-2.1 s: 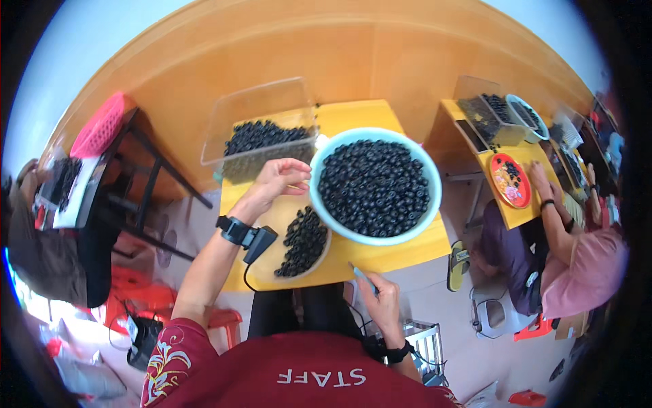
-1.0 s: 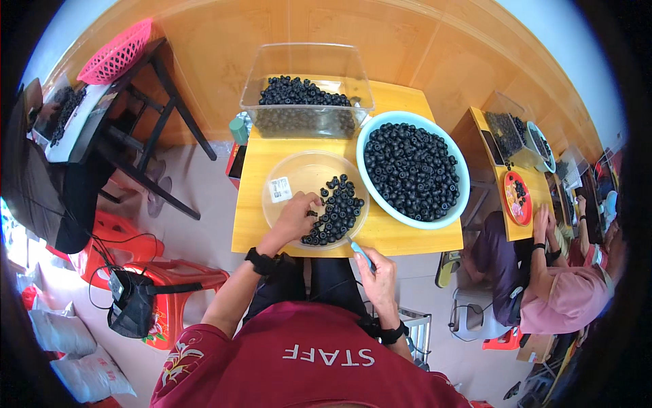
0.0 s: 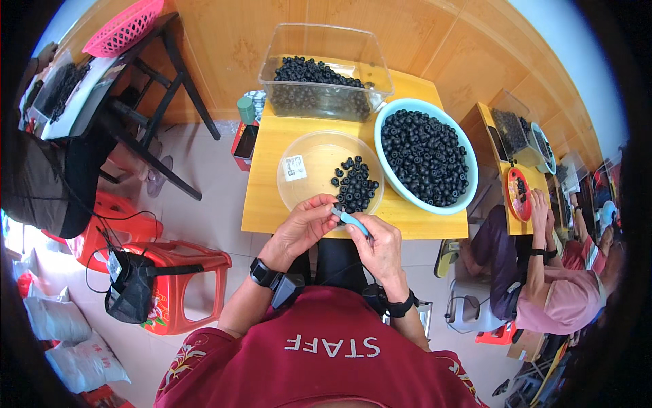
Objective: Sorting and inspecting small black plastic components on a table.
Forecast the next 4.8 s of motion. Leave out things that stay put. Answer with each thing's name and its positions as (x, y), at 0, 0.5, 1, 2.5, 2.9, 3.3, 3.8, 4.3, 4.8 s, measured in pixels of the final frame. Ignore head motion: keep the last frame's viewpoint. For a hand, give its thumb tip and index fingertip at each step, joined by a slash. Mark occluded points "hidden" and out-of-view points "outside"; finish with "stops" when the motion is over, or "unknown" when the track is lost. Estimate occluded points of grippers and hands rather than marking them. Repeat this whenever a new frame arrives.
small knife with light blue handle: (349, 219) (349, 219) (352, 222) (407, 216) (388, 219) (363, 222) (350, 223) (358, 209) (346, 223)
small black plastic ring: (336, 208) (334, 211) (337, 222) hidden hidden hidden hidden hidden hidden
small black plastic ring: hidden hidden hidden hidden (331, 196) (338, 205) (338, 208) (332, 220) (333, 226)
left hand: (328, 205)/(334, 199) (325, 209)/(330, 201) (331, 218)/(334, 206) (335, 207)/(332, 195) (329, 196)/(333, 191) (329, 202)/(334, 197) (327, 207)/(333, 201) (324, 215)/(329, 211) (328, 223)/(328, 211)
right hand: (350, 226)/(353, 219) (352, 221)/(355, 213) (336, 230)/(342, 211) (395, 218)/(394, 213) (377, 223)/(377, 218) (362, 225)/(362, 218) (350, 228)/(352, 222) (362, 215)/(366, 208) (331, 236)/(335, 222)

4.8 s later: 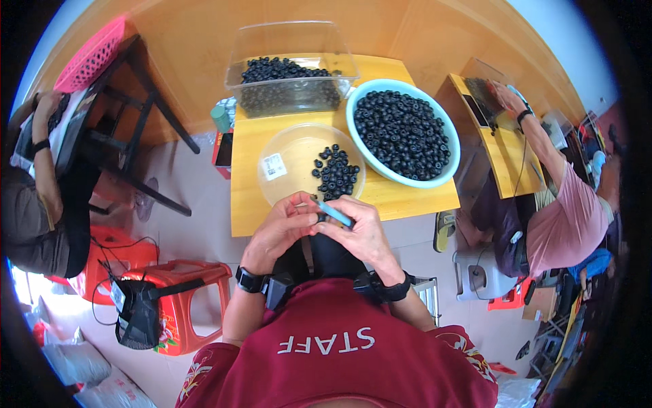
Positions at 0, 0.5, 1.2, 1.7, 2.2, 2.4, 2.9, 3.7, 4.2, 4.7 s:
small knife with light blue handle: (333, 212) (331, 218) (421, 157) (356, 215) (352, 218) (356, 218) (355, 219) (355, 216) (358, 206) (360, 197)
small black plastic ring: hidden hidden hidden hidden (303, 207) (303, 207) (310, 197) (319, 201) (323, 204) (318, 219)
left hand: (315, 215)/(313, 203) (314, 227)/(315, 212) (299, 209)/(296, 204) (310, 208)/(312, 198) (301, 210)/(305, 199) (301, 211)/(303, 201) (311, 200)/(309, 190) (312, 202)/(316, 193) (315, 204)/(319, 195) (310, 215)/(311, 207)
right hand: (320, 227)/(322, 213) (316, 235)/(316, 223) (408, 165)/(414, 156) (352, 218)/(351, 213) (349, 222)/(347, 215) (352, 222)/(350, 215) (351, 222)/(349, 217) (355, 220)/(354, 212) unknown

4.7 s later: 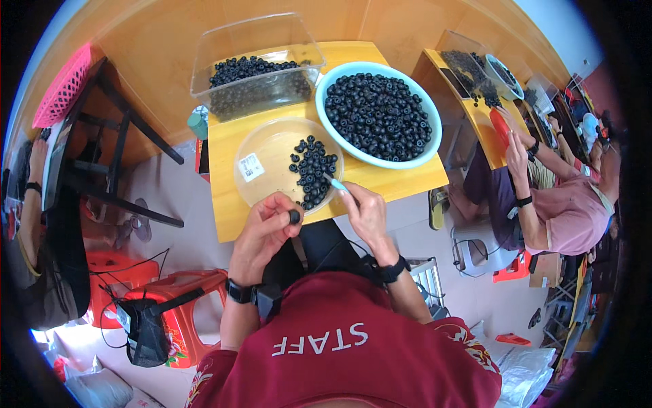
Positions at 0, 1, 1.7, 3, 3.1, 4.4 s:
small knife with light blue handle: (339, 187) (345, 207) (422, 136) (346, 210) (346, 210) (321, 208)
small black plastic ring: (294, 216) (325, 209) hidden hidden hidden hidden
small black plastic ring: hidden hidden hidden (284, 194) (285, 193) (305, 197)
left hand: (286, 213)/(286, 205) (307, 217)/(307, 199) (285, 205)/(287, 201) (285, 199)/(287, 193) (285, 198)/(288, 192) (295, 196)/(299, 187)
right hand: (341, 192)/(340, 187) (335, 214)/(336, 201) (409, 146)/(418, 133) (343, 213)/(342, 207) (343, 212)/(342, 207) (319, 213)/(320, 204)

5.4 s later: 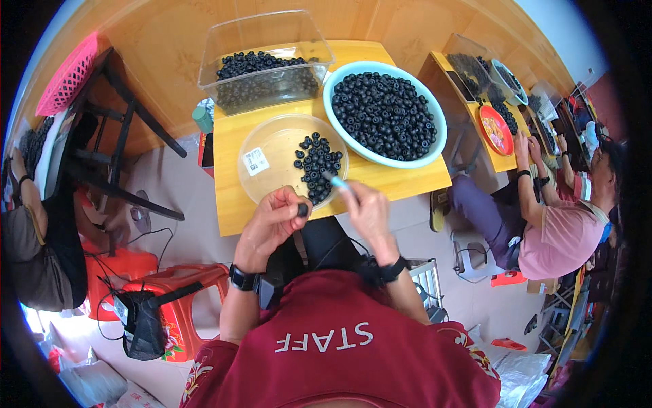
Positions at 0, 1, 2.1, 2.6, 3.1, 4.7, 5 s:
small knife with light blue handle: (339, 184) (329, 210) (367, 199) (350, 205) (335, 208) (326, 208) (337, 205)
small black plastic ring: (303, 209) (318, 214) hidden hidden hidden hidden hidden
small black plastic ring: hidden hidden (301, 199) (302, 188) (310, 191) (317, 212) hidden
left hand: (295, 202)/(295, 199) (310, 206)/(307, 197) (300, 203)/(299, 193) (299, 186)/(298, 185) (300, 190)/(306, 181) (311, 208)/(309, 195) (314, 213)/(315, 201)
right hand: (343, 192)/(345, 187) (318, 221)/(318, 205) (364, 202)/(366, 194) (345, 208)/(343, 201) (331, 211)/(332, 200) (316, 218)/(317, 199) (327, 215)/(328, 199)

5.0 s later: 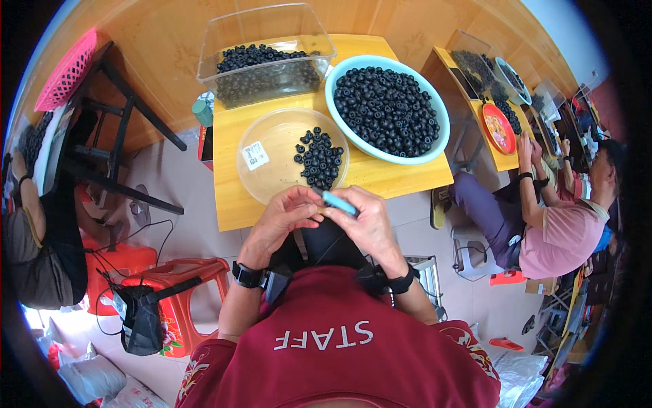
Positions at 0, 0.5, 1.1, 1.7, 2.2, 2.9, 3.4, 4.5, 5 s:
small knife with light blue handle: (338, 202) (402, 145) (356, 197) (336, 198) (322, 200) (319, 200) (338, 183) (351, 186) (419, 141)
small black plastic ring: hidden hidden (310, 175) (298, 186) (305, 188) (301, 191) (295, 195) hidden hidden
left hand: (315, 209)/(316, 197) (292, 190)/(292, 185) (311, 179)/(313, 170) (293, 189)/(292, 180) (295, 189)/(298, 179) (291, 191)/(293, 185) (287, 195)/(288, 187) (301, 196)/(301, 186) (298, 182)/(302, 172)
right hand: (329, 212)/(330, 196) (391, 146)/(399, 125) (353, 201)/(352, 194) (333, 204)/(333, 199) (323, 207)/(325, 203) (322, 207)/(323, 199) (334, 192)/(335, 185) (334, 201)/(333, 194) (399, 145)/(401, 130)

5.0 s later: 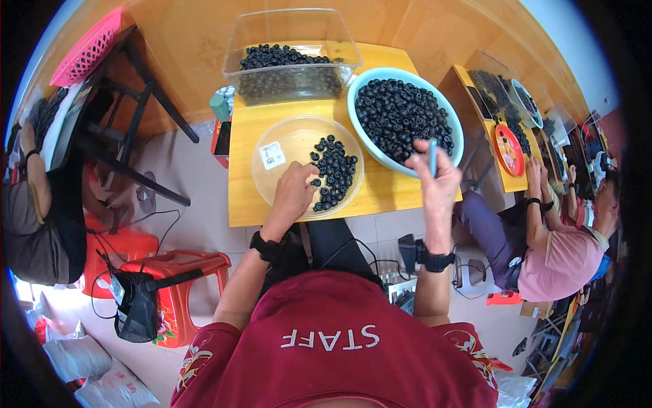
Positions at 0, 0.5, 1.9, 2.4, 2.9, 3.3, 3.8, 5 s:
small knife with light blue handle: (433, 156) (363, 206) (333, 209) (354, 194) (364, 207) (370, 210) (360, 214) (350, 208)
small black plastic ring: hidden (315, 183) (314, 200) (314, 203) (315, 190) hidden hidden hidden
small black plastic ring: hidden hidden hidden hidden hidden hidden (312, 183) (320, 195)
left hand: (311, 186)/(316, 176) (310, 188)/(310, 177) (305, 200)/(305, 194) (307, 206)/(306, 197) (313, 191)/(314, 182) (378, 95)/(377, 78) (300, 193)/(302, 186) (314, 194)/(316, 185)
right hand: (413, 158)/(417, 143) (351, 208)/(349, 204) (334, 214)/(335, 206) (353, 198)/(355, 195) (364, 211)/(367, 208) (371, 215)/(374, 213) (360, 218)/(364, 216) (351, 212)/(354, 207)

